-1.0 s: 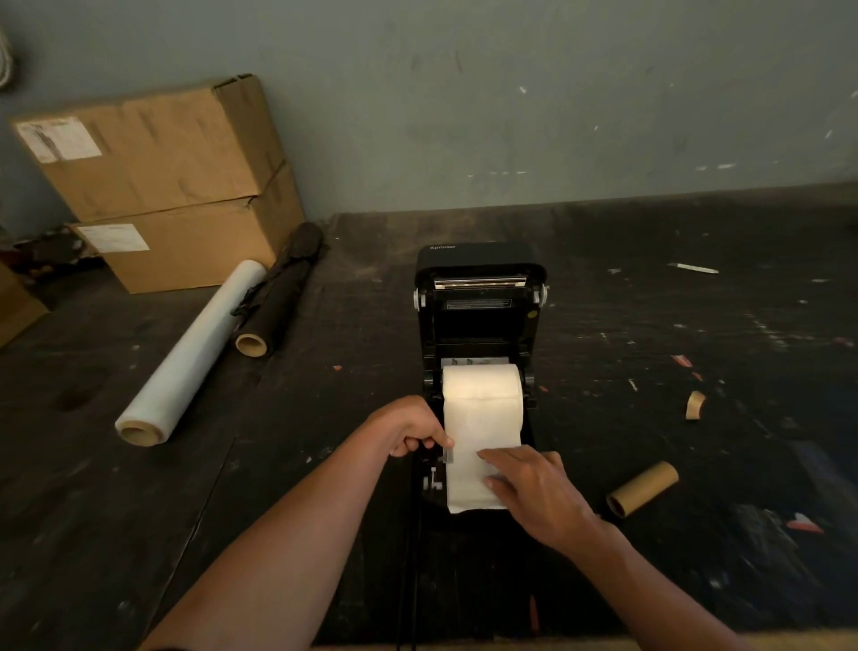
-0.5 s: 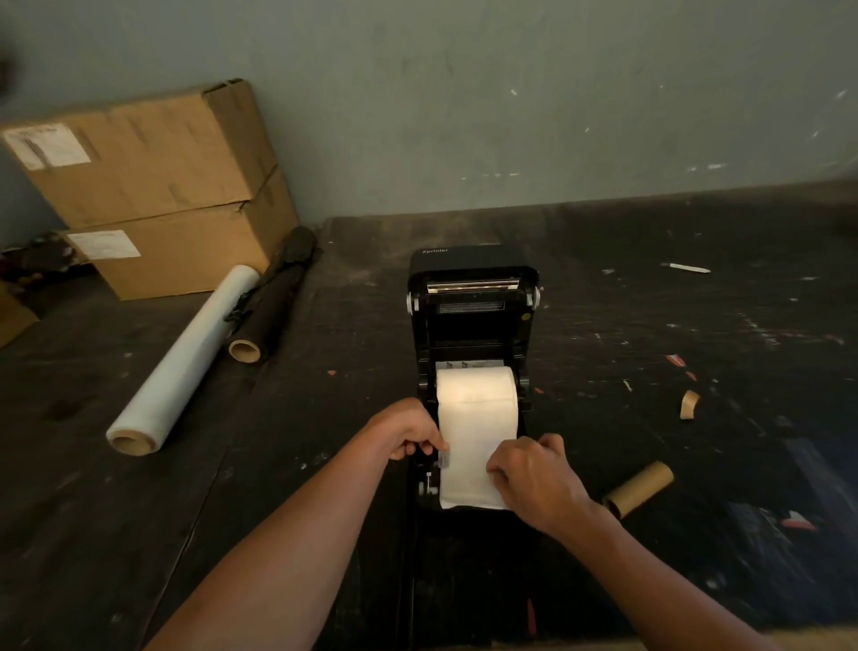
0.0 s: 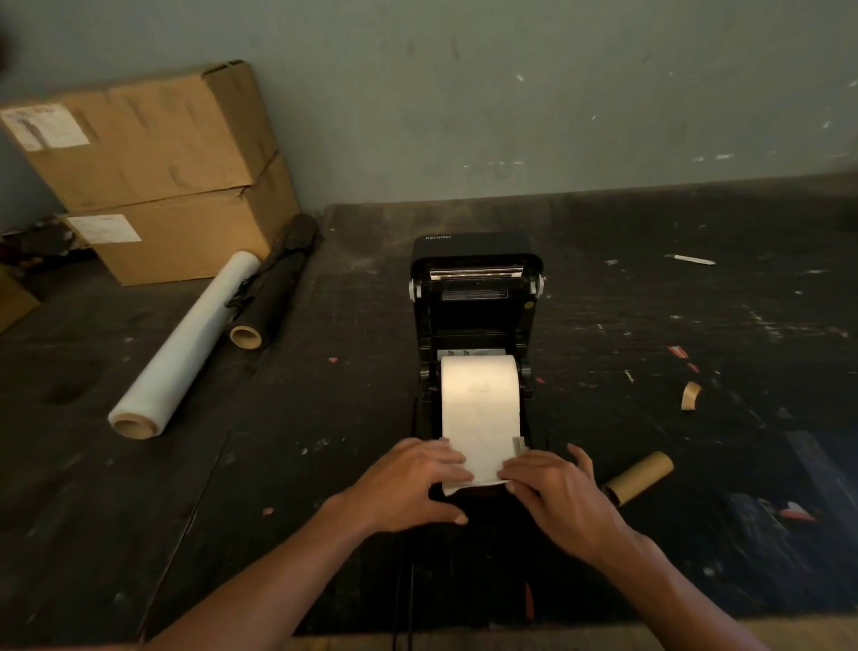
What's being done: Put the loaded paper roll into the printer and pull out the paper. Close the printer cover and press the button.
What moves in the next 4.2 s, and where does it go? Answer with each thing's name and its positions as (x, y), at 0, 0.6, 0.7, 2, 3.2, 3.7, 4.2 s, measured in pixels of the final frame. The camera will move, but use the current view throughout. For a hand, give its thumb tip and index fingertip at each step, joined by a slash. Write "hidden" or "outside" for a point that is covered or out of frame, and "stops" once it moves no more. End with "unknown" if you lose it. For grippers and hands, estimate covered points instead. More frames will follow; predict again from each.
white label paper roll: (480, 401) (480, 410) (481, 412) (489, 526) stops
black printer cover: (476, 279) (476, 279) (476, 279) (482, 289) (481, 401) stops
left hand: (466, 513)/(473, 470) (471, 510)/(476, 519) (471, 512)/(470, 525) (432, 257)/(419, 304) (455, 375)/(405, 364) (453, 375)/(418, 366) (451, 376)/(421, 369)
right hand: (510, 481)/(492, 460) (520, 514)/(503, 514) (523, 519)/(506, 518) (542, 288)/(550, 280) (527, 386)/(548, 358) stops

